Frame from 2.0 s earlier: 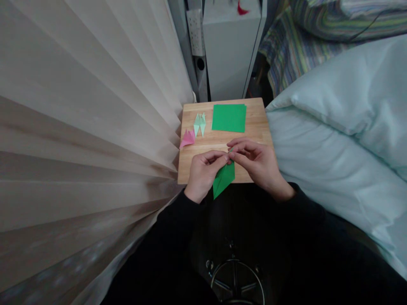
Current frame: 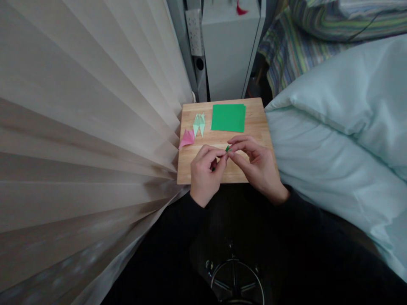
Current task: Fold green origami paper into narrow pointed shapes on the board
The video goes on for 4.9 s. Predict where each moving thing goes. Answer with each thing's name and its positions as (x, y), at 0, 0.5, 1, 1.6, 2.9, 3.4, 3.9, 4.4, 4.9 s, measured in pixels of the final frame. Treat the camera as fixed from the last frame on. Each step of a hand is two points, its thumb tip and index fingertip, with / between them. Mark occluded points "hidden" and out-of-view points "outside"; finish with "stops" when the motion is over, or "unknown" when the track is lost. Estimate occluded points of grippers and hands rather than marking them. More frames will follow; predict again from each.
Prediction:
folded green origami paper: (227, 152) (227, 152) (224, 174) (233, 167) (237, 164) (237, 165) (235, 166) (235, 163) (238, 159)
left hand: (227, 155)/(229, 160) (229, 156)/(230, 160) (233, 160)/(231, 162) (229, 154)/(223, 156) (224, 164)/(226, 164) (227, 167)/(224, 166) (227, 166)/(221, 164) (227, 160)/(218, 156) (228, 159)/(225, 155)
right hand: (230, 154)/(230, 155) (230, 154)/(231, 156) (237, 144)/(240, 148) (224, 160)/(226, 162) (230, 167)/(231, 170) (229, 168)/(231, 170) (223, 168)/(228, 171) (224, 164)/(227, 165) (226, 159)/(227, 163)

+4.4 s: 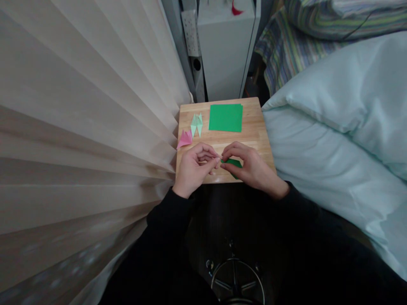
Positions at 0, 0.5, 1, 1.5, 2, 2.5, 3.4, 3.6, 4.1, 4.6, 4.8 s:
folded green origami paper: (232, 163) (235, 159) (234, 160) (232, 164) (231, 158) (226, 159) (224, 160) (223, 161) (222, 167) (220, 158) (221, 161)
left hand: (224, 159)/(215, 156) (225, 159)/(221, 155) (226, 161)/(222, 160) (222, 156)/(218, 157) (231, 162)/(225, 160) (228, 157)/(223, 158) (222, 155)/(218, 154) (220, 156)/(216, 154) (222, 160)/(215, 154) (223, 156)/(221, 155) (226, 160)/(224, 159)
right hand: (221, 164)/(224, 165) (222, 159)/(224, 163) (221, 161)/(223, 165) (221, 166)/(224, 170) (222, 159)/(225, 155) (226, 154)/(232, 149) (228, 152)/(233, 153) (229, 154)/(232, 155) (224, 161)/(226, 164) (223, 156)/(226, 160) (222, 159)/(225, 162)

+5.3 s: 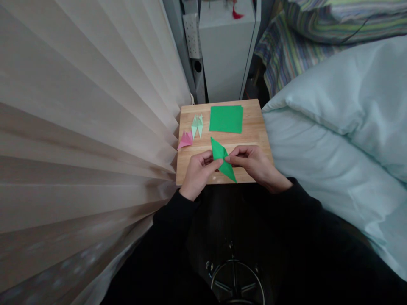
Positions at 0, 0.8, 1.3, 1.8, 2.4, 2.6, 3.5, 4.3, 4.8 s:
folded green origami paper: (223, 159) (219, 157) (224, 155) (221, 156) (224, 165) (225, 165) (224, 164) (226, 163) (225, 147)
left hand: (228, 161)/(226, 159) (230, 166)/(225, 160) (224, 167)/(219, 158) (223, 154)/(219, 154) (229, 161)/(225, 164) (228, 161)/(225, 163) (226, 159)/(224, 161) (223, 162)/(219, 167) (230, 161)/(223, 140)
right hand: (222, 160)/(229, 162) (227, 151)/(229, 157) (232, 149)/(236, 141) (222, 157)/(229, 157) (223, 158)/(227, 158) (224, 156)/(230, 158) (222, 155)/(227, 157) (230, 153)/(235, 147) (235, 144)/(242, 145)

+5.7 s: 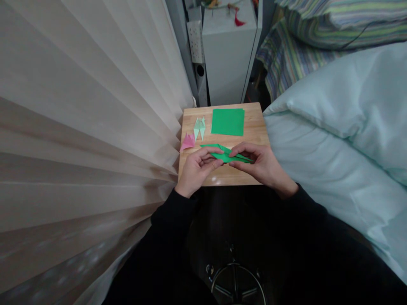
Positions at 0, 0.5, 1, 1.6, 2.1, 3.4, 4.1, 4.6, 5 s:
folded green origami paper: (225, 154) (223, 155) (223, 156) (222, 157) (218, 155) (225, 165) (226, 168) (223, 171) (223, 171)
left hand: (225, 162)/(223, 154) (223, 158)/(222, 159) (222, 156)/(217, 159) (226, 159)/(216, 162) (223, 155)/(207, 137) (228, 162)/(224, 160) (229, 171)/(227, 162) (228, 173)/(228, 171) (228, 171)/(221, 174)
right hand: (227, 165)/(231, 158) (227, 165)/(229, 162) (226, 162)/(234, 165) (225, 163)/(235, 165) (225, 162)/(237, 153) (224, 165)/(236, 152) (229, 168)/(236, 146) (229, 171)/(234, 165) (227, 168)/(236, 165)

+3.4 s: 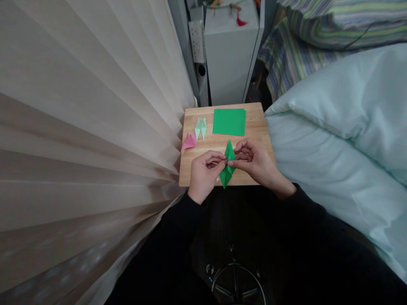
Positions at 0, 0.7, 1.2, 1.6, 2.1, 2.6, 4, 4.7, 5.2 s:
folded green origami paper: (227, 165) (228, 168) (225, 171) (225, 171) (225, 170) (225, 169) (224, 168) (224, 169) (219, 171)
left hand: (229, 162)/(226, 160) (231, 171)/(229, 162) (230, 173)/(229, 171) (229, 170)/(222, 174) (229, 170)/(224, 164) (230, 161)/(226, 160) (224, 153)/(219, 154) stops
right hand: (226, 165)/(238, 152) (231, 168)/(238, 146) (231, 171)/(236, 165) (228, 168)/(238, 165) (229, 159)/(240, 153) (225, 161)/(229, 163) (218, 169)/(226, 162) (220, 164)/(226, 162) (216, 170)/(224, 169)

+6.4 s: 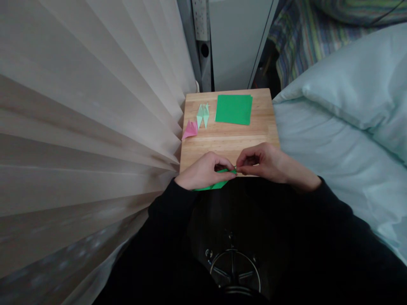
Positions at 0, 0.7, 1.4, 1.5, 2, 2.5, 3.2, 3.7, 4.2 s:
folded green origami paper: (219, 181) (221, 175) (233, 171) (232, 171) (227, 169) (226, 172) (223, 176) (228, 148) (228, 137)
left hand: (236, 176)/(239, 179) (236, 161)/(239, 167) (237, 152)/(232, 154) (236, 153)/(233, 154) (234, 149)/(230, 148) (234, 149)/(228, 148) (237, 157)/(228, 151) (230, 154)/(227, 145) (222, 143)/(210, 116)
right hand: (236, 172)/(239, 173) (232, 158)/(239, 151) (230, 153)/(236, 154) (230, 153)/(236, 155) (228, 155)/(234, 155) (229, 158)/(234, 157) (230, 165)/(235, 148) (240, 148)/(249, 148) (240, 144)/(245, 144)

